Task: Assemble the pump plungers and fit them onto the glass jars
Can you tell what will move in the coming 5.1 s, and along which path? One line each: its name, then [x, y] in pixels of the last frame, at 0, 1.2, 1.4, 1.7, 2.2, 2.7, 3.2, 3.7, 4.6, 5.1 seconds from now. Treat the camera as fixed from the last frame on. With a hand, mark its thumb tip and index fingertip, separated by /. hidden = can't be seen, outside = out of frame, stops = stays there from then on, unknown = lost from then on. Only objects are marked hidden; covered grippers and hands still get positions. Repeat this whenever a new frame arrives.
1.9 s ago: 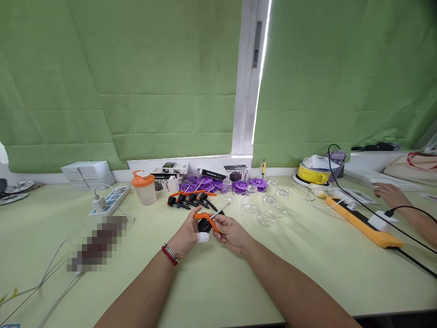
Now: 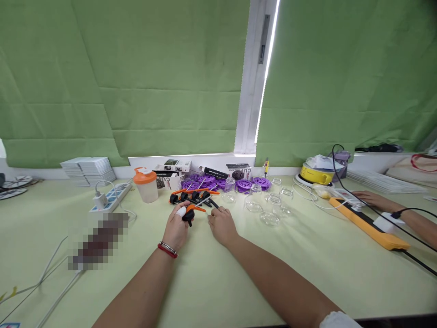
black pump cap with metal rod: [188, 216] [197, 219] [199, 220] [207, 226] [214, 231] [214, 232] [208, 226] [209, 232] [196, 218] [192, 216]
orange pump handle: [194, 208] [204, 212] [206, 214] [207, 219] [213, 224] [211, 226] [204, 223] [201, 218] [196, 209] [196, 208]
black plunger tube: [226, 213] [226, 213] [226, 213] [226, 213] [226, 213] [226, 213] [226, 213] [226, 213] [214, 222] [212, 223]
left hand: [186, 208]/[189, 203] [193, 212]/[199, 208] [196, 213]/[202, 210] [206, 217]/[211, 214] [215, 222]/[219, 222] [214, 220]/[218, 222] [208, 214]/[214, 212] [217, 235]/[219, 226] [200, 213]/[197, 213] [203, 221]/[197, 215]
right hand: [210, 220]/[210, 223] [194, 265]/[196, 267] [193, 265]/[194, 269] [215, 212]/[211, 208] [213, 213]/[211, 211] [211, 218]/[209, 216] [211, 228]/[201, 223] [210, 231]/[202, 232] [218, 225]/[215, 226] [215, 226]/[214, 229]

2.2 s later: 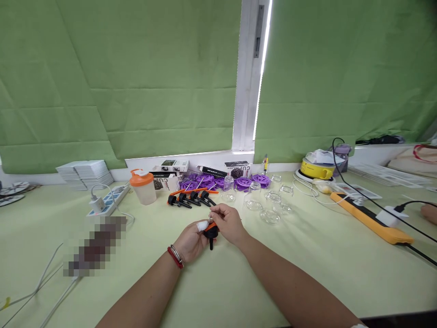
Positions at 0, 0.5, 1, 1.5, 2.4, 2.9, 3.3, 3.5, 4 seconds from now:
black pump cap with metal rod: [212, 232] [212, 233] [206, 227] [207, 234] [194, 219] [190, 217] [191, 218] [192, 218] [193, 206]
orange pump handle: [211, 225] [209, 227] [202, 225] [199, 219] [194, 210] [194, 209] [195, 210] [196, 211] [191, 203]
black plunger tube: [225, 214] [225, 214] [225, 214] [225, 214] [213, 223] [211, 224] [210, 225] [209, 227] [202, 224]
left hand: [213, 223]/[217, 223] [212, 221]/[216, 223] [205, 215]/[211, 212] [215, 236]/[217, 227] [198, 214]/[195, 214] [201, 222]/[194, 216] [203, 224]/[196, 217] [202, 224]/[197, 215] [209, 230]/[195, 198]
right hand: [211, 214]/[209, 212] [209, 218]/[206, 217] [209, 229]/[198, 225] [208, 232]/[200, 233] [216, 225]/[214, 226] [214, 227]/[212, 230] [214, 227]/[211, 230] [213, 230]/[203, 221] [202, 232]/[195, 218]

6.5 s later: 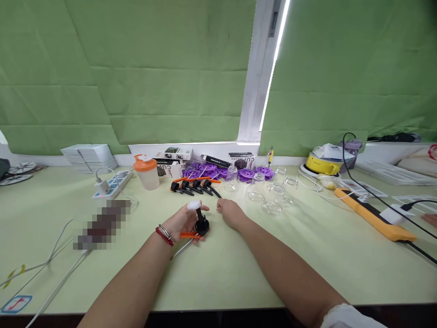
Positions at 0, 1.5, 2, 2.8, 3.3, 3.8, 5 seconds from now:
left hand: [201, 201]/[210, 210] [208, 210]/[214, 216] [209, 211]/[213, 218] [209, 212]/[214, 217] [209, 211]/[215, 216] [208, 208]/[214, 218] [207, 208]/[214, 218]
right hand: [218, 209]/[218, 211] [204, 224]/[206, 220] [205, 223]/[206, 222] [204, 224]/[206, 222] [204, 226]/[208, 220] stops

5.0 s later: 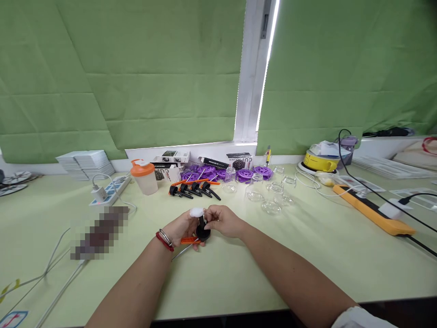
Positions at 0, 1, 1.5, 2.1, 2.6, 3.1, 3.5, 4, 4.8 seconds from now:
black pump cap with metal rod: [203, 232] [203, 233] [203, 233] [202, 233] [202, 202] [215, 190] [191, 204] [154, 202] [161, 196]
orange pump handle: [189, 241] [188, 240] [188, 241] [188, 242] [204, 216] [217, 195] [198, 197] [157, 192] [167, 188]
black plunger tube: [201, 220] [202, 220] [201, 221] [199, 220] [204, 214] [213, 211] [205, 217] [171, 204] [175, 200]
left hand: [206, 210]/[214, 221] [206, 209]/[214, 220] [206, 209]/[212, 222] [203, 207]/[213, 221] [215, 224]/[207, 195] [214, 223]/[200, 190] [200, 203]/[196, 205] [158, 197]/[152, 199] [166, 197]/[162, 197]
right hand: [204, 230]/[210, 222] [203, 229]/[208, 222] [203, 228]/[207, 222] [202, 227]/[204, 219] [207, 206]/[204, 222] [211, 213]/[214, 214] [207, 222]/[206, 223] [206, 229]/[202, 223] [206, 231]/[202, 223]

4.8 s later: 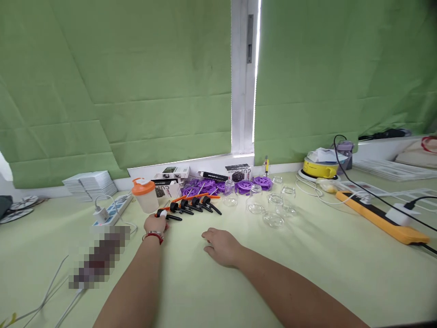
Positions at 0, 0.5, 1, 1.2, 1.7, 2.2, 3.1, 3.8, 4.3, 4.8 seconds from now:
left hand: [167, 214]/[163, 215] [175, 205]/[175, 211] [218, 230]/[221, 234] [212, 233]/[210, 239] [211, 240]/[209, 241] [210, 231]/[205, 239] [215, 234]/[214, 241] [213, 231]/[211, 239] [212, 231]/[212, 228] [209, 223]/[207, 218]
right hand: [207, 249]/[203, 241] [205, 238]/[203, 232] [213, 222]/[207, 219] [208, 238]/[205, 235] [207, 243]/[213, 244] [212, 235]/[219, 241] [214, 233]/[219, 241] [214, 227]/[213, 233] [216, 213]/[218, 213] [218, 210]/[218, 212]

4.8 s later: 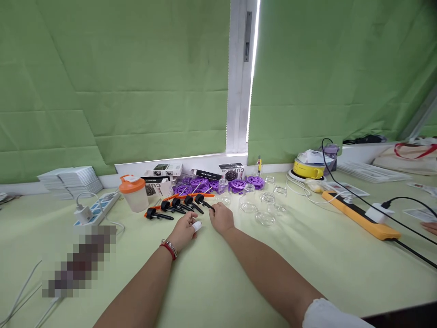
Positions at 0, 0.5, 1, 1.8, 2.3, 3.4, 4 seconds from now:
assembled black and orange pump: [201, 200] [188, 210] [186, 220] [181, 218] [183, 217] [196, 222] [196, 224]
clear glass jar: [266, 210] [266, 210] [266, 210] [235, 210] [225, 209] [218, 222] [218, 223]
left hand: [202, 223]/[199, 218] [184, 206]/[186, 205] [185, 208]/[186, 213] [178, 208]/[182, 208] [182, 208]/[184, 211] [194, 210]/[198, 216] [194, 210]/[199, 217]
right hand: [211, 209]/[211, 211] [206, 217]/[203, 215] [252, 221]/[261, 204] [236, 223]/[240, 203] [234, 218]/[226, 200] [226, 231]/[218, 210] [225, 235]/[221, 210]

